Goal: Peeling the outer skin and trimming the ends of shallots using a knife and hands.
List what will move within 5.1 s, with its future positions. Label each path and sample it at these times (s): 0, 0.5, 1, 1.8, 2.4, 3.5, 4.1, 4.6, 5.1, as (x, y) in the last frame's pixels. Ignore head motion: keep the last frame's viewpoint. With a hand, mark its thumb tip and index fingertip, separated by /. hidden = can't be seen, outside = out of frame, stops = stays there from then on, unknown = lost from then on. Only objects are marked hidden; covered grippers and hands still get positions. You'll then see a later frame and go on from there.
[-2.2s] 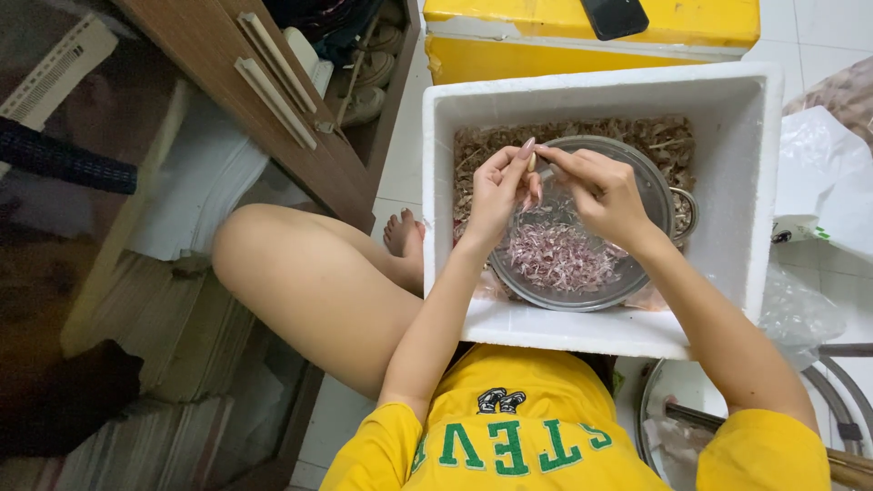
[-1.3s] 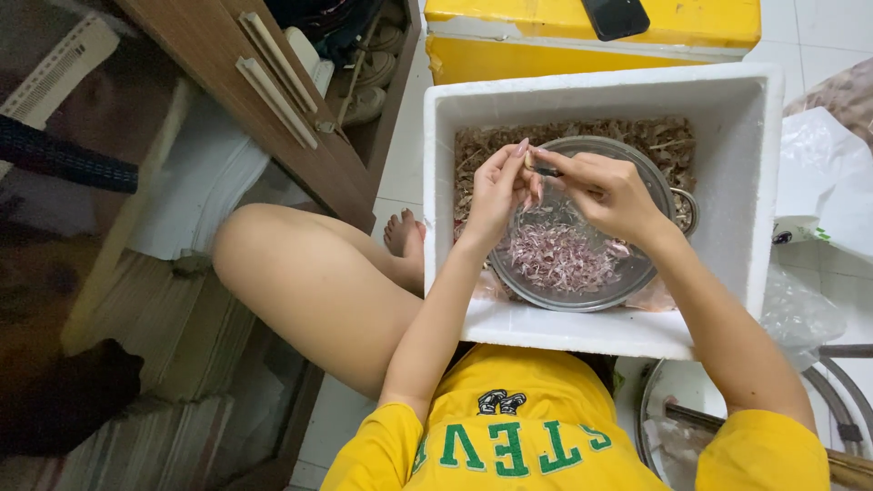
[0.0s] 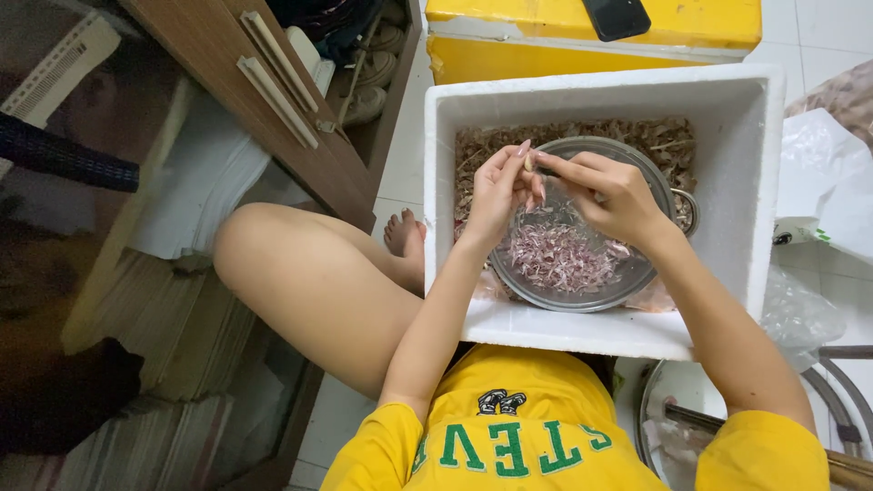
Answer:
small wooden-handled knife: (554, 173) (556, 174) (572, 177) (568, 172) (565, 175) (559, 172) (562, 174) stops
left hand: (522, 148)/(533, 161) (523, 147)/(537, 156) (527, 149)/(538, 159) (529, 148)/(537, 163) (525, 148)/(536, 161) (538, 168)/(539, 150) (530, 155)/(538, 153) (526, 149)/(531, 150) (527, 148)/(533, 150)
right hand: (566, 175)/(538, 157) (567, 175)/(538, 162) (570, 164)/(545, 149) (564, 165)/(546, 147) (566, 169)/(539, 154) (564, 170)/(541, 154) (567, 171)/(543, 151) (561, 175)/(547, 132) (562, 175)/(544, 137)

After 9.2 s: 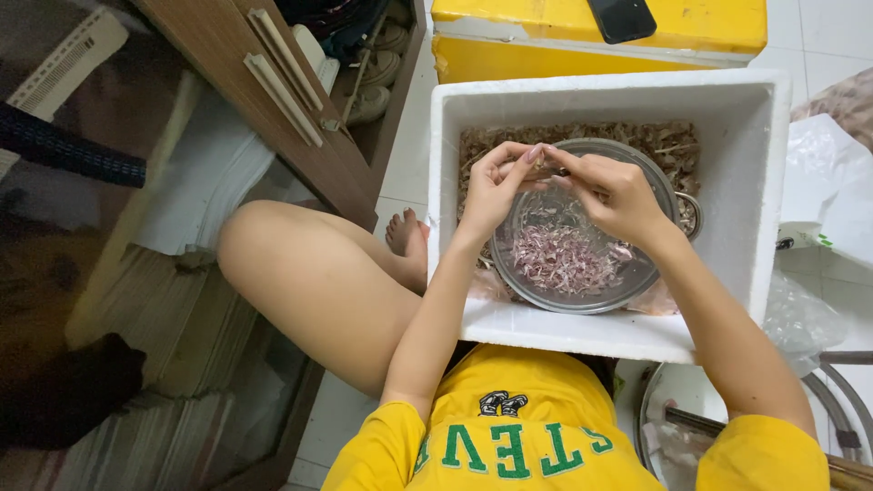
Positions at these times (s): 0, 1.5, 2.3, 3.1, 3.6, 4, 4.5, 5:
small wooden-handled knife: (566, 173) (569, 173) (574, 177) (573, 178) (577, 177) (584, 168) (566, 168) (587, 169)
left hand: (532, 150)/(540, 152) (534, 150)/(542, 151) (554, 172)/(552, 140) (550, 170)/(550, 143) (552, 169)/(553, 145) (552, 171)/(555, 147) (550, 172)/(551, 146) (555, 173)/(558, 149)
right hand: (571, 174)/(547, 146) (569, 172)/(550, 140) (581, 168)/(550, 155) (572, 172)/(546, 159) (583, 167)/(554, 154) (592, 158)/(558, 139) (576, 169)/(552, 145) (589, 158)/(561, 141)

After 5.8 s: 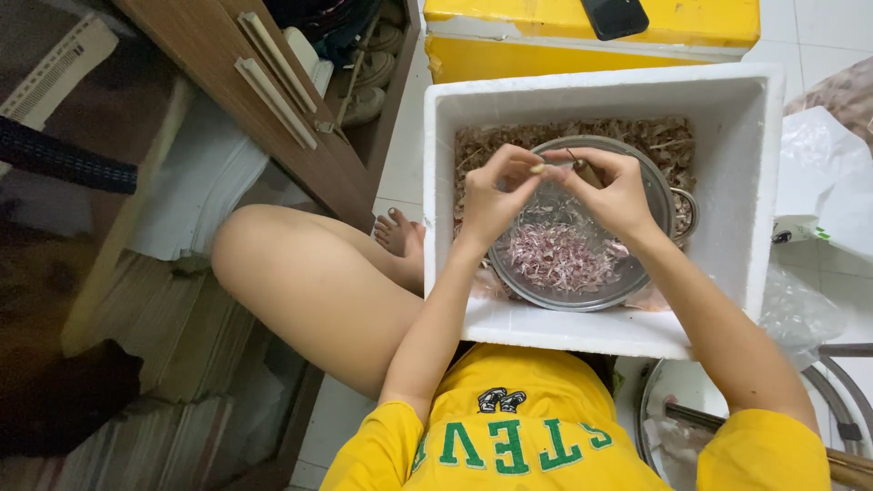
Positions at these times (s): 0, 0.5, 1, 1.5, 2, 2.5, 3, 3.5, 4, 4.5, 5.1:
small pale shallot clove: (537, 168) (557, 178) (558, 180) (528, 156) (531, 158) stops
small wooden-handled knife: (584, 169) (595, 167) (600, 167) (561, 167) (558, 169) (556, 171) (555, 171) (554, 171) (554, 169) (555, 168) (571, 156)
left hand: (544, 170)/(540, 163) (552, 184)/(563, 167) (548, 188)/(553, 180) (528, 163)/(530, 162) (531, 165)/(531, 165) (529, 166)/(531, 164) (528, 166)/(530, 164) (528, 166)/(530, 166) (530, 166)/(531, 167) stops
right hand: (552, 176)/(551, 157) (556, 176)/(563, 167) (557, 182)/(568, 174) (559, 171)/(542, 139) (555, 171)/(537, 142) (552, 176)/(536, 145) (554, 175)/(536, 144) (554, 174)/(535, 145) (555, 176)/(536, 147) (555, 171)/(538, 148) (573, 152)/(554, 130)

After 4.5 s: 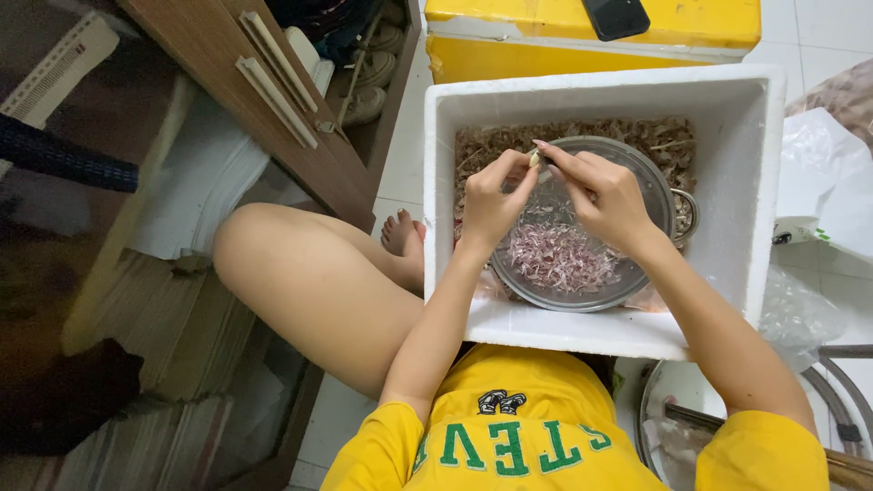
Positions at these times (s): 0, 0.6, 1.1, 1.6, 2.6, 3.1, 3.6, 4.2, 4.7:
small pale shallot clove: (535, 160) (537, 157) (538, 157) (552, 172) (557, 167) (540, 155) stops
small wooden-handled knife: (557, 166) (572, 154) (579, 157) (587, 169) (593, 167) (591, 158) (573, 176) stops
left hand: (534, 166)/(534, 167) (536, 166)/(536, 165) (537, 165)/(539, 164) (552, 178)/(554, 177) (559, 180)/(562, 158) (537, 167)/(543, 147) stops
right hand: (557, 169)/(539, 147) (574, 150)/(555, 128) (574, 147)/(561, 127) (557, 173)/(561, 165) (556, 167)/(564, 166) (571, 149)/(564, 132) (554, 175)/(543, 148) stops

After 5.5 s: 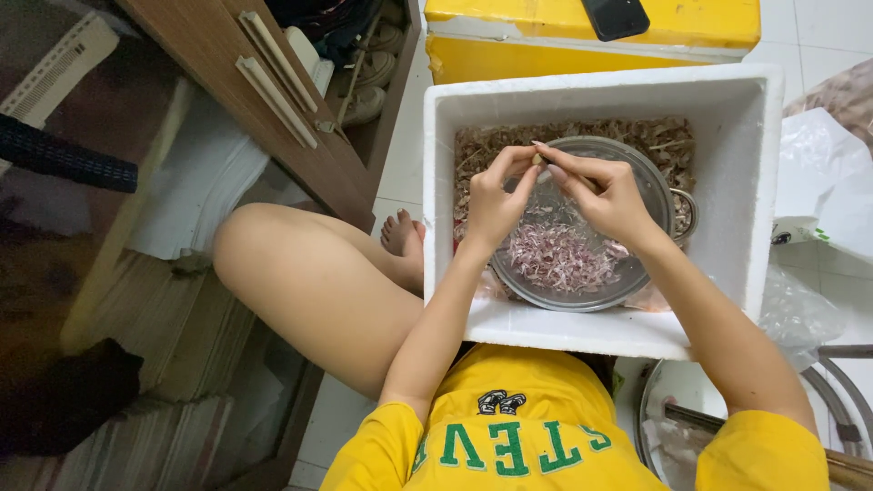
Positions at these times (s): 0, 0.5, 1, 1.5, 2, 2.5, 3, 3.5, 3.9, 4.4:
small pale shallot clove: (537, 160) (539, 159) (539, 157) (535, 155) (540, 157) (552, 170) stops
small wooden-handled knife: (574, 176) (577, 174) (581, 168) (585, 165) (584, 166) (582, 170) (583, 169) (585, 168) stops
left hand: (536, 168)/(538, 152) (536, 168)/(539, 155) (537, 166)/(541, 150) (534, 164)/(541, 147) (536, 166)/(545, 152) (547, 181)/(552, 176) stops
right hand: (555, 170)/(545, 148) (556, 167)/(545, 148) (564, 159)/(548, 140) (567, 158)/(562, 132) (555, 163)/(553, 142) (550, 172)/(551, 160) (557, 173)/(558, 167) stops

